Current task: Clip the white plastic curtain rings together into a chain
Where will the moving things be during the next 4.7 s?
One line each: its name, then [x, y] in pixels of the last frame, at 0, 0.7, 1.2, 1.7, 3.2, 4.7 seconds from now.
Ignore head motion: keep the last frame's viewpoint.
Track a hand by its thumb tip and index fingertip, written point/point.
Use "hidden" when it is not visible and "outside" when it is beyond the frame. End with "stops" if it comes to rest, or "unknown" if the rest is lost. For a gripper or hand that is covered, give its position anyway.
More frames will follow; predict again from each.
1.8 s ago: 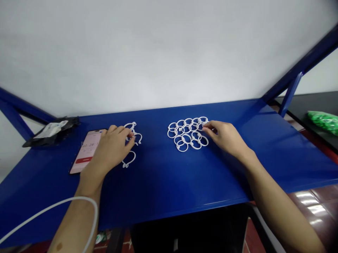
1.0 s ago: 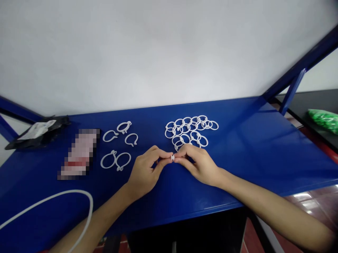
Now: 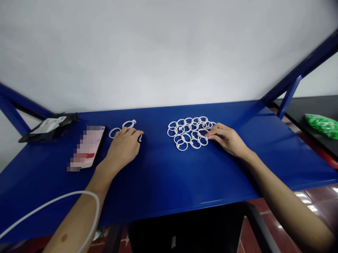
white plastic curtain ring: [138, 138] [144, 134] [172, 150] [174, 157] [205, 138] [209, 139]
white plastic curtain ring: [129, 124] [129, 124] [129, 124] [129, 124] [152, 129] [177, 161]
left hand: [136, 140]/[142, 133] [145, 138]/[144, 139] [169, 150]/[169, 150] [171, 156]/[174, 160] [151, 134]/[151, 133] [174, 158]/[178, 162]
right hand: [209, 137]/[205, 137] [211, 131]/[207, 131] [178, 152]/[175, 152] [178, 160]/[176, 163] [202, 133]/[200, 134] [181, 164]/[180, 167]

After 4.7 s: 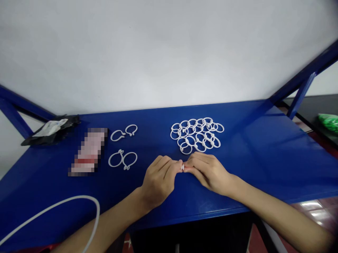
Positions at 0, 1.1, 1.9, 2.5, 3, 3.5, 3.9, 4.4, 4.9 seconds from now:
white plastic curtain ring: [182, 167] [216, 131] [218, 136] [218, 136] [218, 136] hidden hidden hidden hidden
white plastic curtain ring: [131, 129] hidden [145, 134] [177, 160] [180, 167] [223, 143] [220, 141] [224, 144] [224, 144]
white plastic curtain ring: [130, 159] [130, 159] [130, 159] [130, 159] [130, 159] [130, 159] [132, 158] [153, 144] [172, 156]
left hand: [179, 163]/[183, 168] [139, 135]/[145, 126] [148, 137]/[151, 133] [175, 158]/[177, 151] [177, 162]/[183, 166] [142, 155]/[146, 148] [134, 164]/[137, 158] [154, 147]/[157, 146] [170, 151]/[165, 146]
right hand: [186, 170]/[185, 172] [218, 136]/[215, 137] [225, 133]/[220, 132] [180, 160]/[180, 160] [183, 169]/[181, 171] [222, 138]/[222, 140] [221, 134]/[222, 135] [212, 123]/[211, 126] [177, 156]/[174, 155]

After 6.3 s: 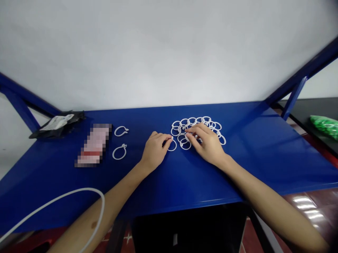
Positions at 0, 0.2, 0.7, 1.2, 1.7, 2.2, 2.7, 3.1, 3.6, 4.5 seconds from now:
white plastic curtain ring: [121, 131] [121, 131] [121, 131] [126, 131] [177, 149] [176, 151] [173, 151] stops
white plastic curtain ring: [119, 153] [119, 153] [119, 153] [119, 153] [119, 153] [119, 153] [119, 153] [119, 153] [124, 149] [180, 143]
left hand: [172, 139]/[173, 139] [171, 140]/[169, 136] [173, 148]/[171, 139] [127, 131]/[127, 130] [172, 150]/[174, 145] [174, 152]/[177, 153] [172, 144]/[173, 147] [167, 140]/[166, 139] [128, 150]/[127, 145] [177, 144]/[177, 143]
right hand: [189, 135]/[185, 133] [188, 136]/[184, 134] [187, 139]/[183, 137] [186, 141]/[182, 139] [179, 151]/[178, 150] [178, 153]/[176, 155] [184, 141]/[182, 134] [186, 138]/[183, 134] [175, 157]/[173, 157] [182, 145]/[179, 144]

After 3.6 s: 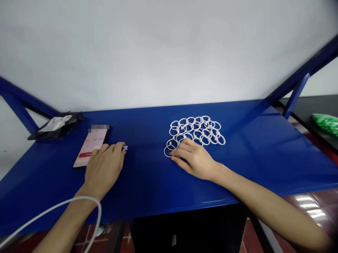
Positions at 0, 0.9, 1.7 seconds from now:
white plastic curtain ring: [121, 150] [177, 143] hidden
left hand: [125, 150]/[125, 146] [174, 144]/[175, 143] [159, 130]/[160, 126]
right hand: [172, 158]/[171, 157] [180, 146]/[177, 145] [196, 124]/[196, 125]

